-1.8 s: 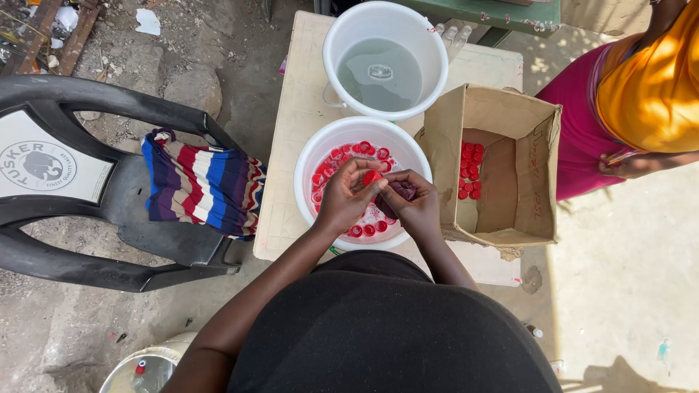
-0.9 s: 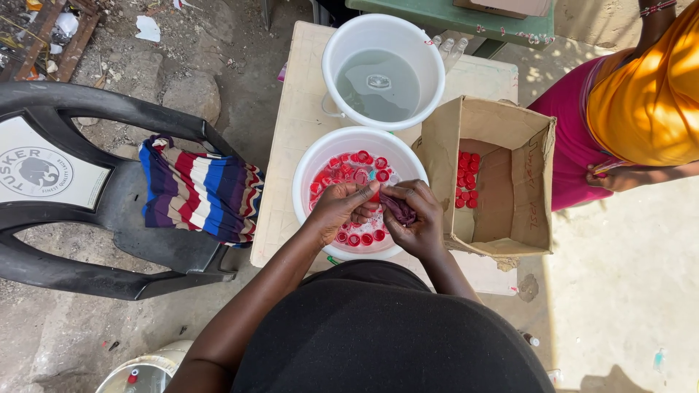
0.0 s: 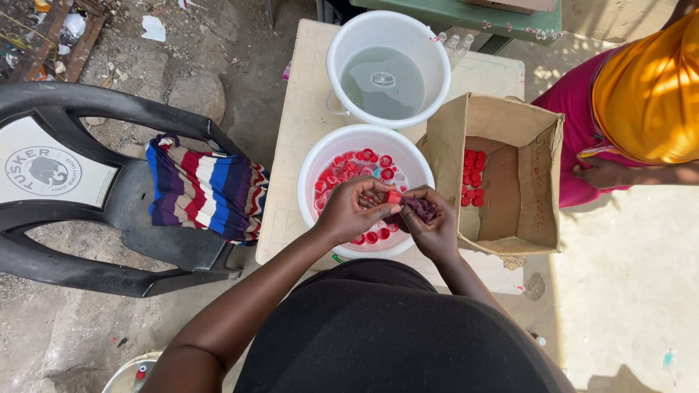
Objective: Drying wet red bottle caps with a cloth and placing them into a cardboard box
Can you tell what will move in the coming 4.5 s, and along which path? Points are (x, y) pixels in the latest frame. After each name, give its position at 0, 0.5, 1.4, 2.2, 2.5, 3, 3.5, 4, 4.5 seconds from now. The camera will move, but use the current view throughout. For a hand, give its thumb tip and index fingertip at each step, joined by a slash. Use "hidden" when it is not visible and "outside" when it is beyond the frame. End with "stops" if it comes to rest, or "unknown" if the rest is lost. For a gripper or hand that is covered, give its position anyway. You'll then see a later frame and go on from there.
dark purple cloth: (416, 211) (407, 237) (419, 211) (358, 198) (361, 195) (368, 188) (373, 186) (423, 188) (438, 228)
red bottle cap: (393, 198) (411, 208) (421, 184) (480, 160) hidden hidden hidden hidden hidden
left hand: (399, 209)/(394, 190) (411, 218)/(427, 198) (413, 188)/(405, 169) (367, 190)/(364, 185) (367, 185)/(364, 183) (369, 178)/(367, 174) (377, 176)/(373, 172) (407, 224)/(412, 183) (368, 194)/(361, 176)
right hand: (399, 202)/(400, 195) (418, 217)/(407, 199) (417, 192)/(420, 187) (475, 161)/(478, 168) (446, 182)/(454, 185) (432, 181)/(433, 181) (449, 174)/(452, 174) (414, 198)/(420, 166) (442, 202)/(439, 205)

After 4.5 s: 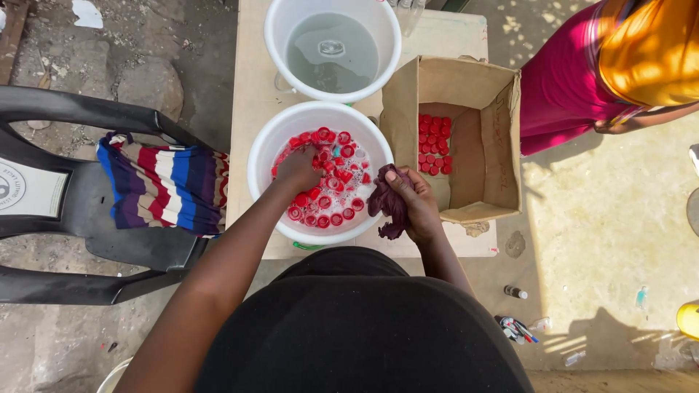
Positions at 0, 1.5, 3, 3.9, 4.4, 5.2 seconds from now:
dark purple cloth: (389, 201) (351, 190) (348, 184) (355, 207) (352, 224) (335, 188)
red bottle cap: hidden (343, 146) hidden (342, 171) (337, 171) (413, 135)
left hand: (325, 172)/(317, 155) (345, 151)/(346, 134) (336, 185)/(330, 153) (337, 179)/(330, 160) (326, 167)/(324, 149) (338, 166)/(347, 170)
right hand: (390, 173)/(389, 177) (343, 173)/(340, 158) (332, 185)/(339, 161) (359, 175)/(351, 175) (349, 183)/(355, 195) (401, 143)/(415, 123)

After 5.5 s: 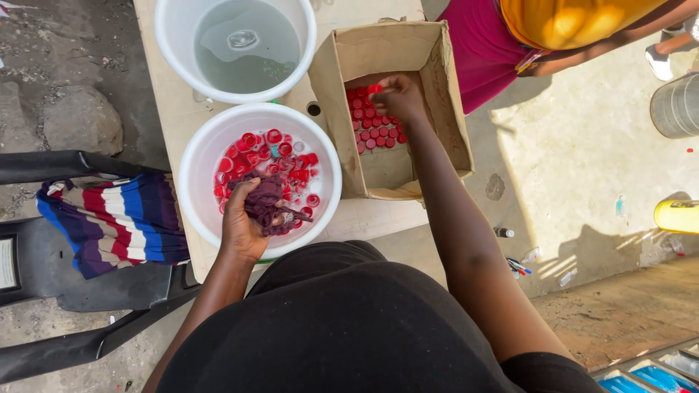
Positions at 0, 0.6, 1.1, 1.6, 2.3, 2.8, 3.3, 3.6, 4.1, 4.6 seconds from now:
dark purple cloth: (264, 202) (268, 184) (265, 179) (303, 114) (328, 182) (286, 182) (303, 182) (311, 199) (278, 196) (284, 197)
red bottle cap: hidden hidden hidden hidden hidden hidden (283, 187) (285, 198) (243, 157) (265, 160)
left hand: (257, 180)/(266, 178) (260, 165)/(269, 159) (245, 156)/(257, 152) (240, 107)/(287, 88) (287, 177)/(277, 164) (287, 177)/(277, 164) (299, 197)/(288, 178) (297, 208)/(282, 192) (228, 155)/(250, 149) (270, 167)/(260, 150)
right hand: (372, 98)/(381, 86) (346, 134)/(352, 125) (367, 122)/(365, 121) (315, 111)/(300, 102) (330, 162)/(327, 161) (274, 186)/(291, 170) (284, 183)/(290, 170) (289, 179)/(295, 184) (264, 187)/(277, 191) (261, 205)/(256, 178)

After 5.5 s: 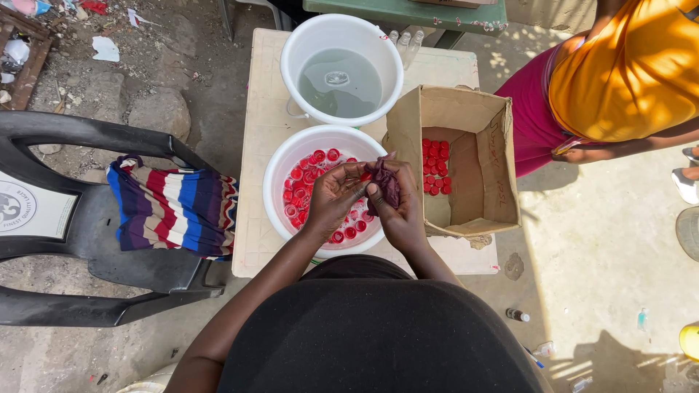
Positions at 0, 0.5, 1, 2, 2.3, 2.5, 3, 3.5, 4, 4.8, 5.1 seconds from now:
dark purple cloth: (386, 183) (398, 178) (395, 195) (338, 192) (340, 190) (341, 189) (336, 183) (337, 181) (335, 181) (344, 187) (336, 194)
red bottle cap: (367, 177) (374, 180) (382, 173) (482, 138) (450, 151) hidden hidden hidden hidden hidden hidden
left hand: (374, 187)/(368, 165) (378, 192)/(376, 163) (382, 182)/(387, 155) (339, 174)/(342, 176) (338, 172)/(342, 175) (340, 172)/(343, 174) (335, 168)/(338, 170) (335, 164)/(336, 166) (328, 164)/(326, 162) (335, 186)/(331, 177) (330, 201)/(323, 196)
right hand: (366, 185)/(368, 167) (387, 166)/(405, 141) (373, 186)/(385, 164) (473, 145)/(486, 130) (444, 157)/(449, 148) (426, 170)/(433, 167) (410, 175)/(420, 174) (403, 177)/(408, 173) (438, 143)/(438, 152) (352, 181)/(357, 173) (338, 203)/(342, 189)

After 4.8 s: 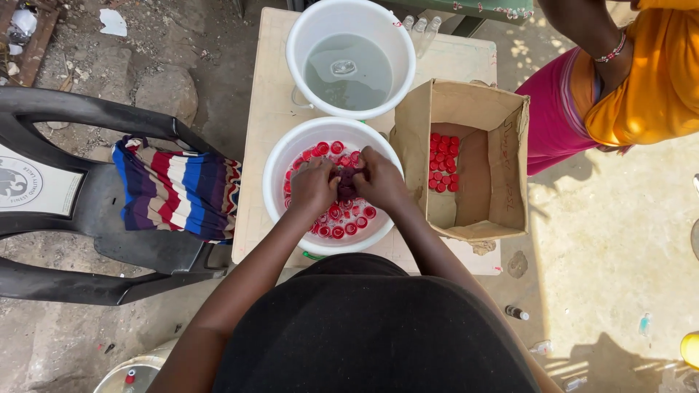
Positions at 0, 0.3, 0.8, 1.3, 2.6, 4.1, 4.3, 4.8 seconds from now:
dark purple cloth: (346, 182) (338, 188) (348, 184) (356, 171) (356, 192) (352, 186) (336, 154) (340, 154)
left hand: (337, 181)/(334, 171) (332, 195)/(326, 188) (343, 198)/(343, 181) (343, 182)/(344, 155) (377, 212)/(369, 205) (341, 195)/(347, 177) (330, 179)/(328, 155) (334, 174)/(328, 153)
right hand: (355, 177)/(360, 169) (340, 198)/(345, 183) (349, 181)/(345, 173) (361, 185)/(365, 167) (351, 158)/(340, 161) (344, 203)/(343, 193) (350, 176)/(357, 159) (357, 156)/(344, 150)

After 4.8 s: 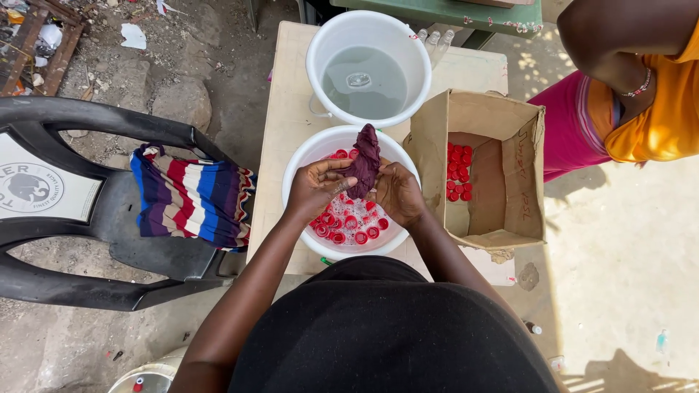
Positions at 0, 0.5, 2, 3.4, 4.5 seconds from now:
dark purple cloth: (364, 162) (380, 173) (374, 196) (445, 205) (388, 183)
left hand: (358, 182)/(351, 161) (311, 131)/(305, 119) (335, 139)/(348, 155) (358, 180)/(344, 161) (371, 185)/(365, 137)
right hand: (380, 163)/(368, 158) (388, 183)/(375, 148) (395, 191)/(396, 190) (471, 182)/(450, 172) (380, 185)/(379, 179)

